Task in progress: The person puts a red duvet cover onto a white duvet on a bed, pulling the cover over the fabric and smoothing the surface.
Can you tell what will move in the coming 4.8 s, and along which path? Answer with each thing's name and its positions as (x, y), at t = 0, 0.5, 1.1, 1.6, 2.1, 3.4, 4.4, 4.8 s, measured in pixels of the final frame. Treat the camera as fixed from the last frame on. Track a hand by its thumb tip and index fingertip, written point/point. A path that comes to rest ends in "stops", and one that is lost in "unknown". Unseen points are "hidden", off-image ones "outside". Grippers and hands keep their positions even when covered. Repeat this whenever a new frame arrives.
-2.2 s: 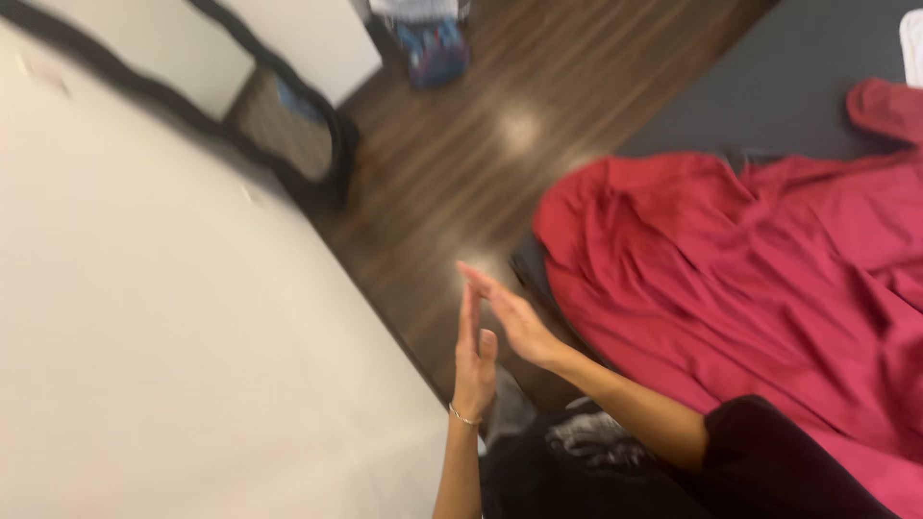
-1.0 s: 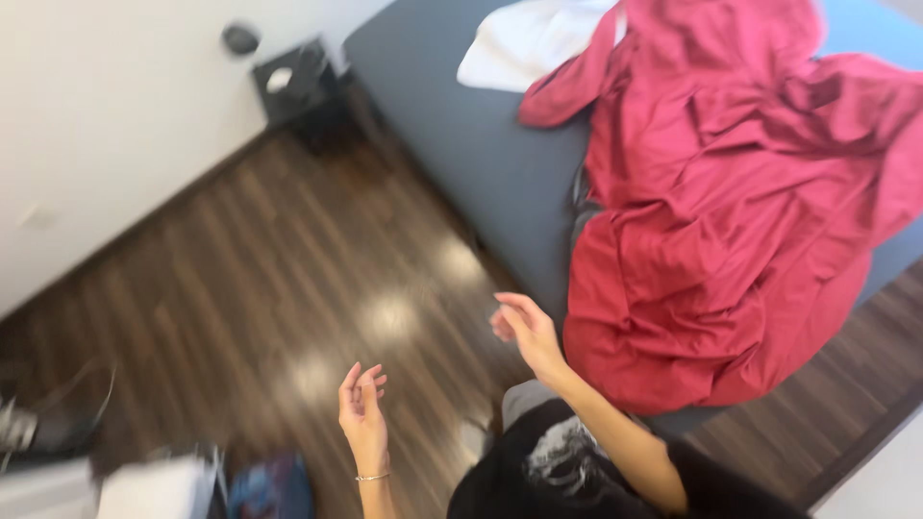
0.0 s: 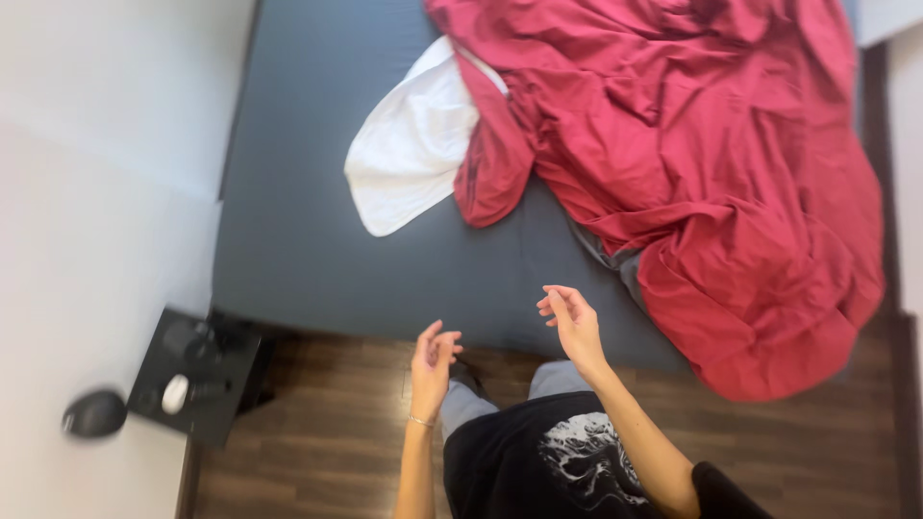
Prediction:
red and gray duvet cover: (685, 144) (685, 144) (636, 170) (622, 170) (611, 160) (621, 169) (593, 157) (593, 160)
left hand: (447, 341)/(441, 323) (456, 212)/(444, 201) (470, 174)/(470, 170) (455, 141)/(456, 135) (472, 112)/(470, 120) (469, 139)/(460, 134) (437, 212)/(434, 219) (432, 231)/(421, 233)
right hand: (551, 296)/(543, 290) (535, 158)/(534, 155) (503, 108)/(504, 109) (488, 117)/(495, 118) (473, 141)/(478, 138) (547, 102)/(539, 101) (430, 174)/(425, 146) (405, 187)/(391, 166)

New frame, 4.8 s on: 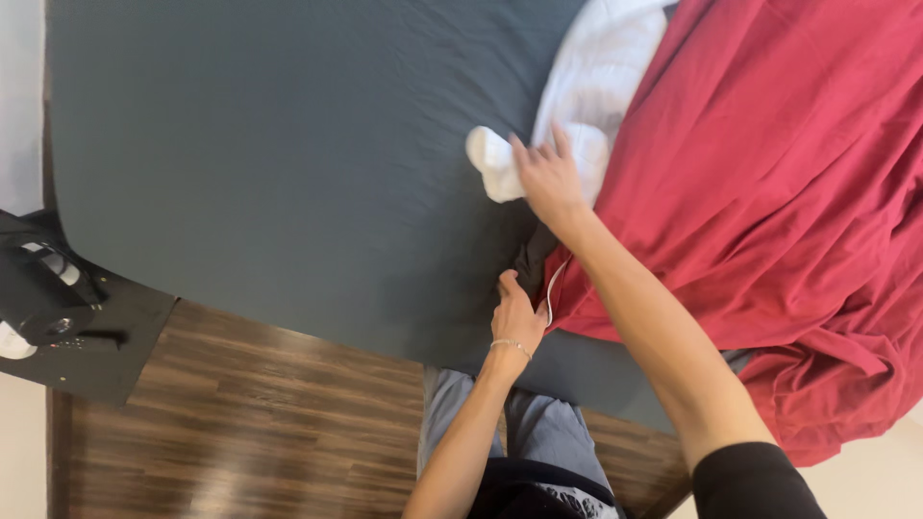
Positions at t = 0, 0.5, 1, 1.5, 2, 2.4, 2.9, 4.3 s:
red and gray duvet cover: (772, 195) outside outside outside outside outside outside (849, 193)
white quilted duvet: (577, 108) (872, 232) (850, 325) (644, 285) (621, 250) (652, 255) hidden hidden
left hand: (543, 296)/(517, 276) (466, 258)/(463, 246) (532, 353)/(515, 330) (549, 472)/(514, 442) (505, 457)/(481, 423) (337, 372)/(318, 342) (144, 255)/(170, 234) outside
right hand: (522, 186)/(512, 129) outside (833, 434)/(827, 391) (566, 372)/(569, 340) (523, 365)/(530, 323) (743, 344)/(763, 314) (515, 235)/(443, 161) outside

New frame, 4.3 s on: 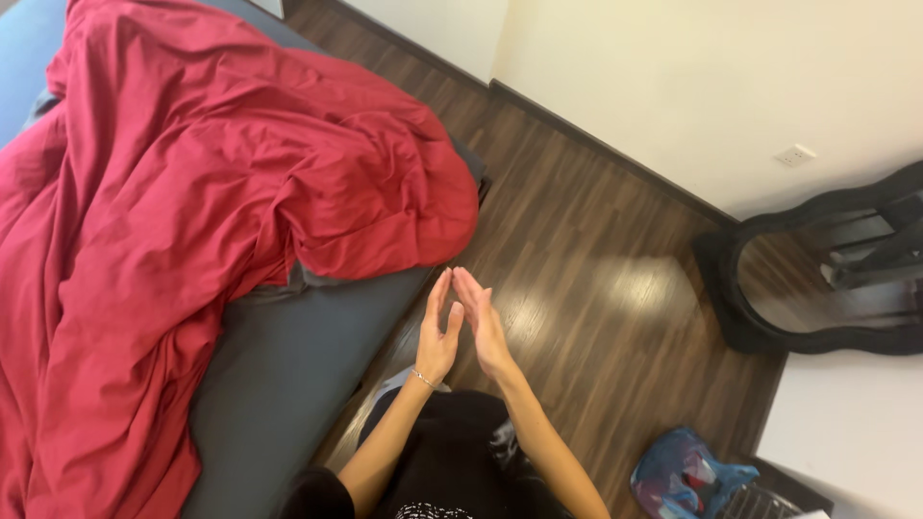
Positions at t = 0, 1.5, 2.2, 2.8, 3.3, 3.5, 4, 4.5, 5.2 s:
red and gray duvet cover: (195, 195) (195, 195) (195, 195) (327, 144) (298, 115) (267, 112) (210, 64) (240, 71) (119, 38)
left hand: (459, 309)/(447, 276) (438, 33)/(441, 42) (346, 42)/(353, 48) (360, 89)/(370, 92) outside/(306, 14) outside outside outside outside
right hand: (490, 291)/(461, 273) outside outside outside (257, 1)/(270, 18) outside/(241, 0) outside outside outside

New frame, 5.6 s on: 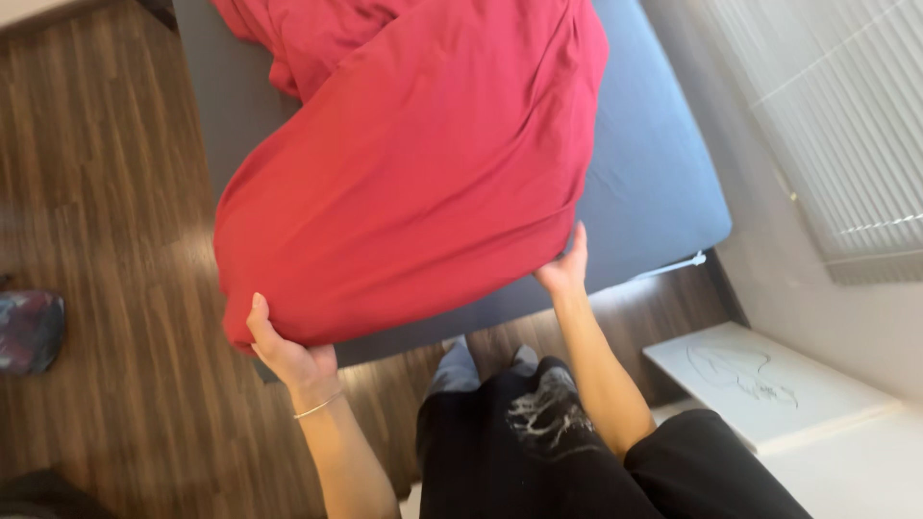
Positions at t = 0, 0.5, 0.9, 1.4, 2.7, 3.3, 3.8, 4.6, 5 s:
red and gray duvet cover: (418, 151) (445, 179) (442, 164) (422, 144) (471, 108) (445, 80) (448, 80) (439, 76) (435, 69)
left hand: (254, 300)/(254, 272) (297, 295)/(302, 281) (303, 277)/(314, 270) (243, 280)/(250, 277) (612, 186)/(594, 208) (598, 173)/(591, 187) (590, 180)/(581, 188) (540, 156)/(529, 158) (610, 192)/(582, 192)
right hand: (578, 225)/(545, 218) (595, 285)/(567, 275) (608, 252)/(574, 250) (625, 207)/(641, 207) (637, 210)/(629, 207) (605, 209)/(584, 206) (599, 237)/(616, 215) (622, 209)/(614, 207) (608, 200)/(599, 195)

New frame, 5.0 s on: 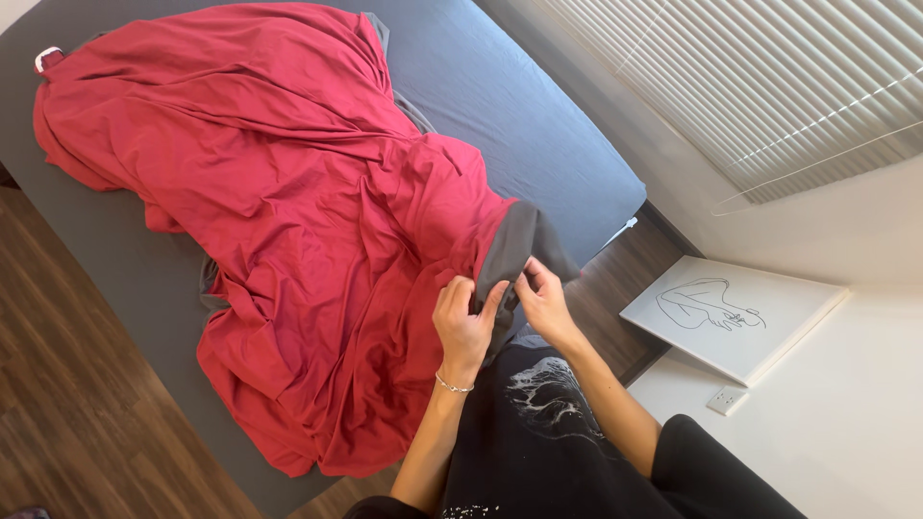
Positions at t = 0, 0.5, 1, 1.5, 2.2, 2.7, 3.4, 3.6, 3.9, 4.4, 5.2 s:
red and gray duvet cover: (296, 209) (291, 213) (295, 207) (296, 207) (296, 211) (298, 207) (297, 210) (295, 208) (290, 210) (282, 219) (277, 216)
left hand: (507, 281)/(481, 290) (490, 284)/(478, 264) (463, 298)/(462, 292) (470, 318)/(465, 314) (499, 341)/(495, 334) (464, 279)/(463, 297) (443, 284)/(456, 299) (433, 291)/(442, 309) (430, 296)/(439, 315) (483, 269)/(480, 288) (479, 269)/(482, 278)
right hand: (513, 270)/(504, 265) (502, 274)/(498, 266) (508, 288)/(507, 293) (513, 287)/(496, 294) (512, 280)/(498, 279) (486, 320)/(496, 289) (516, 271)/(506, 263) (522, 266)/(515, 254) (527, 259)/(507, 254) (526, 275)/(509, 271) (514, 267)/(499, 264)

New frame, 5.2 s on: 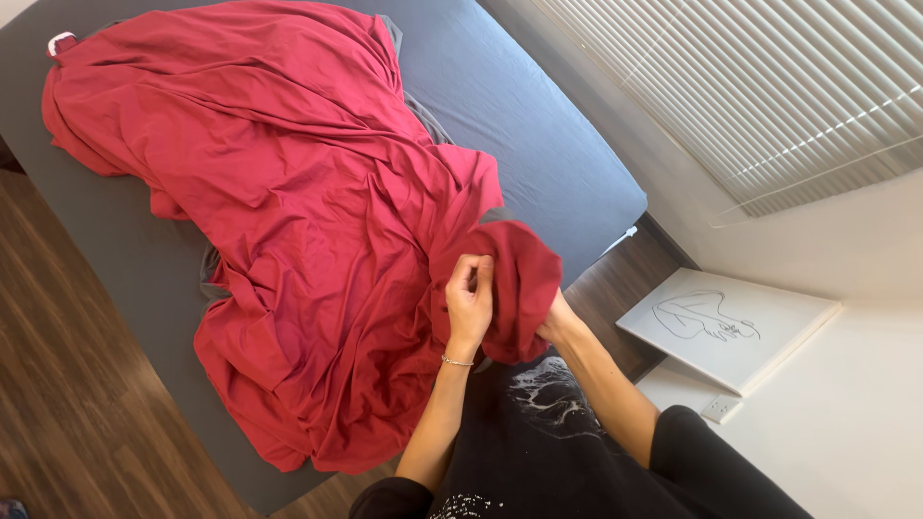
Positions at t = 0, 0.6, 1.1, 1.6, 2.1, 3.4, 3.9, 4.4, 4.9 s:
red and gray duvet cover: (296, 202) (297, 210) (293, 217) (290, 216) stops
left hand: (490, 263)/(492, 272) (456, 246)/(442, 249) (486, 272)/(492, 266) (470, 276)/(479, 284) (484, 275)/(485, 277) (485, 278)/(485, 281) (468, 278)/(471, 276) (433, 279)/(445, 281) (459, 273)/(462, 276)
right hand: (522, 265)/(507, 261) (522, 260)/(502, 260) (516, 257)/(513, 276) (504, 263)/(514, 252) (503, 274)/(498, 279) (513, 270)/(492, 265) (494, 280)/(489, 268) (506, 240)/(512, 244) (487, 287)/(483, 293)

